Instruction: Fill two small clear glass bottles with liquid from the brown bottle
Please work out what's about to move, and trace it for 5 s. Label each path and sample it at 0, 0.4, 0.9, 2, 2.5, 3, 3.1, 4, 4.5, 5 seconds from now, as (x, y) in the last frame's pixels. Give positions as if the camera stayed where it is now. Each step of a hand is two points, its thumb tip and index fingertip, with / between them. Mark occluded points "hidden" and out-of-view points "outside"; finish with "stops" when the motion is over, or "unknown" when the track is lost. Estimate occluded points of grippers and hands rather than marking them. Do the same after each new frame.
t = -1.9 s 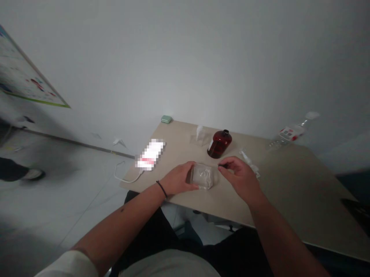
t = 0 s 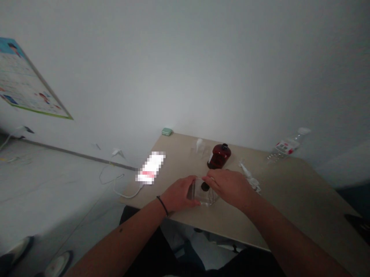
clear square glass bottle: (202, 192) (202, 192) hidden (199, 194) (257, 177) (241, 157) (239, 157) (224, 183) (212, 190) (220, 213)
black screw cap: (205, 186) (206, 184) (204, 185) (204, 187) (275, 165) (248, 148) (244, 149) (229, 178) (217, 182) (230, 210)
crumpled white tissue: (254, 185) (254, 185) (254, 185) (254, 185) (254, 185) (254, 185) (254, 185) (252, 184) (251, 183) (222, 208)
right hand: (204, 181)/(206, 181) (202, 184)/(207, 185) (201, 187)/(205, 184) (196, 183)/(206, 188) (259, 160)/(268, 175) (240, 147)/(248, 153) (237, 148)/(245, 154) (226, 171)/(234, 181) (249, 184)/(243, 184) (224, 197)/(217, 202)

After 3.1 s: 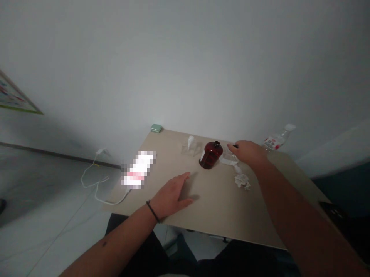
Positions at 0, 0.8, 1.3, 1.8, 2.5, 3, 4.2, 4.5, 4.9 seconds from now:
clear square glass bottle: (230, 154) (216, 182) (204, 190) (212, 214) (204, 211) (212, 228) (208, 221) (208, 224) (199, 218)
black screw cap: (235, 146) (220, 176) (209, 182) (222, 210) (214, 200) (216, 214) (207, 205) (208, 202) (198, 203)
crumpled white tissue: (242, 180) (242, 180) (241, 180) (215, 212) (217, 240) (231, 225) (230, 210) (237, 228) (230, 222)
left hand: (191, 201)/(191, 174) (217, 194)/(212, 169) (208, 203)/(202, 177) (214, 235)/(205, 179) (209, 226)/(200, 193) (211, 250)/(203, 203) (205, 241)/(194, 191) (194, 220)/(195, 191) (209, 242)/(188, 190)
right hand: (228, 145)/(236, 150) (218, 170)/(225, 179) (239, 180)/(234, 180) (217, 199)/(209, 203) (223, 230)/(211, 231) (230, 220)/(222, 214) (221, 243)/(227, 219) (236, 239)/(222, 210) unknown

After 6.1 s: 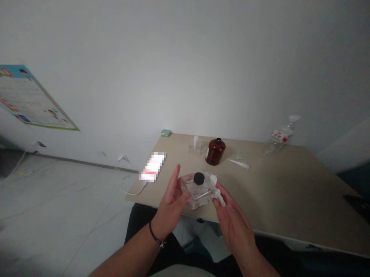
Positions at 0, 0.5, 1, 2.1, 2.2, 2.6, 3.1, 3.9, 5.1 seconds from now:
clear square glass bottle: (198, 190) (186, 191) (196, 201) (200, 212) (200, 211) (200, 205) (209, 218) (202, 199) (243, 155)
black screw cap: (199, 178) (183, 182) (197, 191) (203, 204) (203, 204) (198, 203) (208, 216) (202, 194) (250, 143)
crumpled white tissue: (217, 191) (204, 198) (212, 194) (212, 200) (212, 198) hidden hidden hidden (257, 190)
left hand: (188, 195)/(180, 167) (196, 203)/(178, 176) (196, 219)/(188, 178) (206, 240)/(195, 190) (207, 241)/(191, 191) (207, 228)/(184, 198) (214, 242)/(195, 204) (206, 218)/(192, 186) (189, 194)/(189, 180)
right hand: (226, 201)/(216, 185) (208, 213)/(200, 190) (225, 198)/(208, 182) (217, 187)/(199, 195) (218, 187)/(201, 194) (219, 194)/(201, 197) (227, 199)/(210, 204) unknown

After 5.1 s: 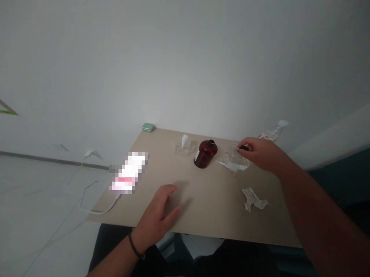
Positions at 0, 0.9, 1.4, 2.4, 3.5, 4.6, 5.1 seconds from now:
clear square glass bottle: (236, 159) (220, 151) hidden hidden (220, 156) stops
black screw cap: (245, 148) (221, 142) hidden hidden (220, 147) stops
clear glass bottle with white pump: (185, 146) (185, 146) (185, 146) (184, 148) (177, 200) (186, 205) (186, 207)
left hand: (176, 207)/(177, 190) (176, 206)/(179, 193) (177, 205)/(180, 193) (177, 207)/(180, 195) (186, 219)/(176, 179) (184, 221)/(185, 197) (187, 220)/(191, 194)
right hand: (238, 149)/(238, 151) (216, 145)/(215, 145) (196, 130)/(193, 128) (181, 144)/(180, 141) (176, 201)/(174, 186) (183, 204)/(185, 194) (185, 205)/(184, 191)

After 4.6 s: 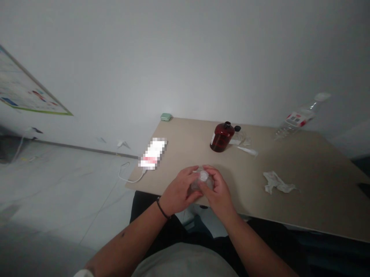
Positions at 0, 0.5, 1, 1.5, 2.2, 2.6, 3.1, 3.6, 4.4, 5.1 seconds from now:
right hand: (200, 179)/(202, 172) (202, 180)/(201, 169) (203, 180)/(199, 170) (204, 180)/(205, 174) (205, 180)/(206, 169) (207, 179)/(207, 168) (208, 178)/(207, 167) (207, 179)/(206, 168) stops

